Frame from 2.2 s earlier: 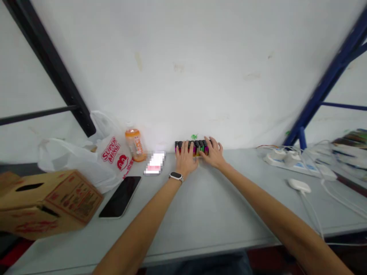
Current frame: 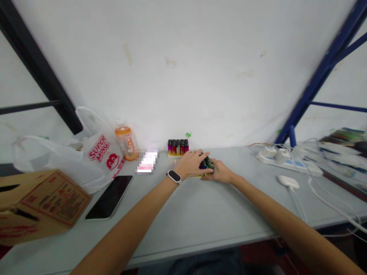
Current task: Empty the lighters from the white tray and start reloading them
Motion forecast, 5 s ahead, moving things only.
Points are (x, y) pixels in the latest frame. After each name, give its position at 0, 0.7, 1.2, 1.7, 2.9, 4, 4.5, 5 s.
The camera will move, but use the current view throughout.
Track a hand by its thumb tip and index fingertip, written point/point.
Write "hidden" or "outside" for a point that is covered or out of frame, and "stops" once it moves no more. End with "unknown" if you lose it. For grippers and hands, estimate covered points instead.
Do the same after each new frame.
white lighter tray: (200, 175) (183, 157) (178, 151) (181, 151) (205, 160) (205, 157) (211, 153) (200, 150)
bunch of colorful metallic lighters: (204, 165) (178, 164) (179, 164) (180, 164) (187, 167) (184, 173) stops
left hand: (213, 171)/(209, 153) (175, 148)/(178, 150) (170, 152)/(176, 155) (171, 155)/(176, 155) (173, 155)/(176, 156) (200, 171)/(199, 169) (197, 169)/(196, 167) (194, 170)/(194, 168)
right hand: (202, 179)/(203, 163) (180, 156)/(188, 143) (175, 154)/(179, 146) (178, 150)/(185, 144) (196, 148)/(203, 146) (199, 150)/(201, 147) (211, 147)/(215, 141) (201, 145)/(207, 143)

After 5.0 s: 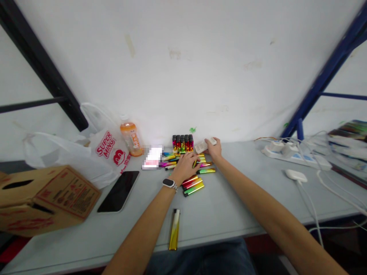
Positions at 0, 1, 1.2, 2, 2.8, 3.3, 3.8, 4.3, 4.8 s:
green and gold lighter: (211, 146) (216, 146) (220, 151) (212, 161) (209, 161) hidden hidden hidden hidden
gold and silver lighter: (174, 229) (174, 229) (174, 229) (183, 220) (207, 192) hidden hidden hidden hidden
left hand: (200, 164)/(200, 163) (203, 148)/(204, 151) (203, 147)/(204, 150) (208, 161)/(208, 159) (207, 175)/(207, 165) (189, 160)/(190, 157) (184, 159)/(180, 152) (185, 157)/(178, 153) (183, 155)/(175, 153)
right hand: (206, 140)/(212, 138) (217, 150)/(218, 149) (221, 154)/(223, 156) (211, 163)/(212, 159) (207, 161)/(206, 158) (199, 176)/(198, 163) (193, 178)/(197, 159) (201, 166)/(201, 156) (196, 151)/(197, 148)

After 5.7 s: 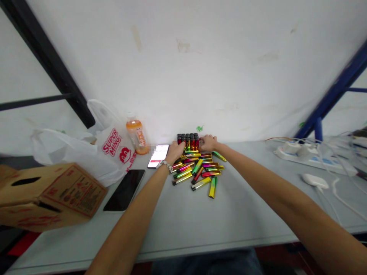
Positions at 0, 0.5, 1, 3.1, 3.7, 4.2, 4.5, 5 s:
white lighter tray: (189, 151) (189, 151) (189, 151) (188, 147) (226, 161) (226, 159) (231, 159) (242, 161)
bunch of colorful metallic lighters: (188, 142) (188, 141) (188, 141) (186, 139) (223, 152) (214, 157) (219, 157) (229, 158)
right hand: (199, 150)/(198, 141) (199, 150)/(196, 146) (197, 152)/(197, 144) (196, 149)/(196, 140) (228, 164)/(231, 151) (222, 167)/(218, 151) (225, 160)/(225, 137) (230, 150)/(223, 155)

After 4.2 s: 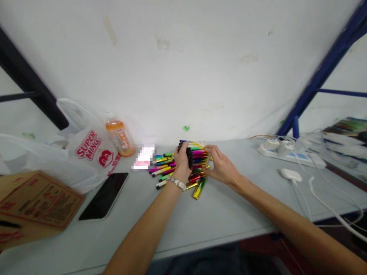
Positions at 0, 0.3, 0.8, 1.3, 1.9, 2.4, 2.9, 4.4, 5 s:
white lighter tray: (208, 159) (213, 159) (223, 160) (228, 150) (222, 150) (221, 147) (226, 147) hidden (196, 150)
bunch of colorful metallic lighters: (197, 157) (202, 158) (211, 158) (214, 159) (211, 161) (213, 169) (214, 174) (212, 166) (211, 179)
magenta and gold lighter: hidden hidden hidden hidden hidden hidden (212, 234) (204, 226) (204, 212)
right hand: (205, 167)/(201, 151) (206, 160)/(207, 138) (213, 150)/(207, 155) (221, 153)/(216, 154) (217, 148)/(220, 145) (219, 146)/(219, 146) (221, 144)/(222, 143) unknown

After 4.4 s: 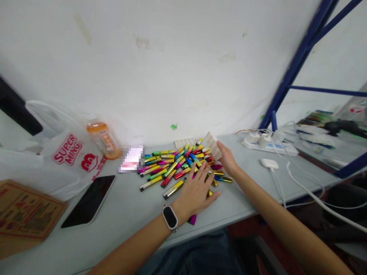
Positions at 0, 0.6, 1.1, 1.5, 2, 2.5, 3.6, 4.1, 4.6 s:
white lighter tray: hidden (183, 148) (164, 143) (166, 145) (157, 147) stops
bunch of colorful metallic lighters: (163, 167) (163, 167) (163, 167) (163, 167) (163, 167) (163, 167) (163, 167) (163, 167) (154, 166)
bunch of colorful metallic lighters: (202, 163) (201, 175) (201, 175) (201, 175) (201, 175) (200, 173) (204, 168) (197, 172) (199, 171)
magenta and gold lighter: (193, 218) (192, 206) (192, 206) (192, 206) (192, 206) (192, 206) (192, 207) (182, 201) (172, 196)
left hand: (221, 192)/(217, 174) (171, 159)/(174, 143) (157, 151)/(157, 137) (160, 151)/(159, 142) (175, 148)/(175, 145) (192, 146)/(191, 144) (218, 182)/(210, 162) (201, 196)/(199, 174) (184, 160)/(185, 161)

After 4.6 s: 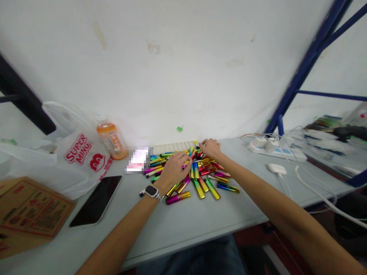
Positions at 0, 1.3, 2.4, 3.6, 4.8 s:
bunch of colorful metallic lighters: (162, 167) (152, 170) stops
metallic gradient lighter: hidden (172, 157) (182, 162) (182, 162) (177, 161)
left hand: (191, 162)/(192, 163) (174, 160)/(175, 162) (181, 167)/(178, 178) (180, 170)/(180, 180) (173, 169)/(169, 179)
right hand: (201, 144)/(203, 146) (168, 159)/(172, 156) (185, 151)/(185, 169) (185, 152)/(185, 170) (173, 153)/(175, 158)

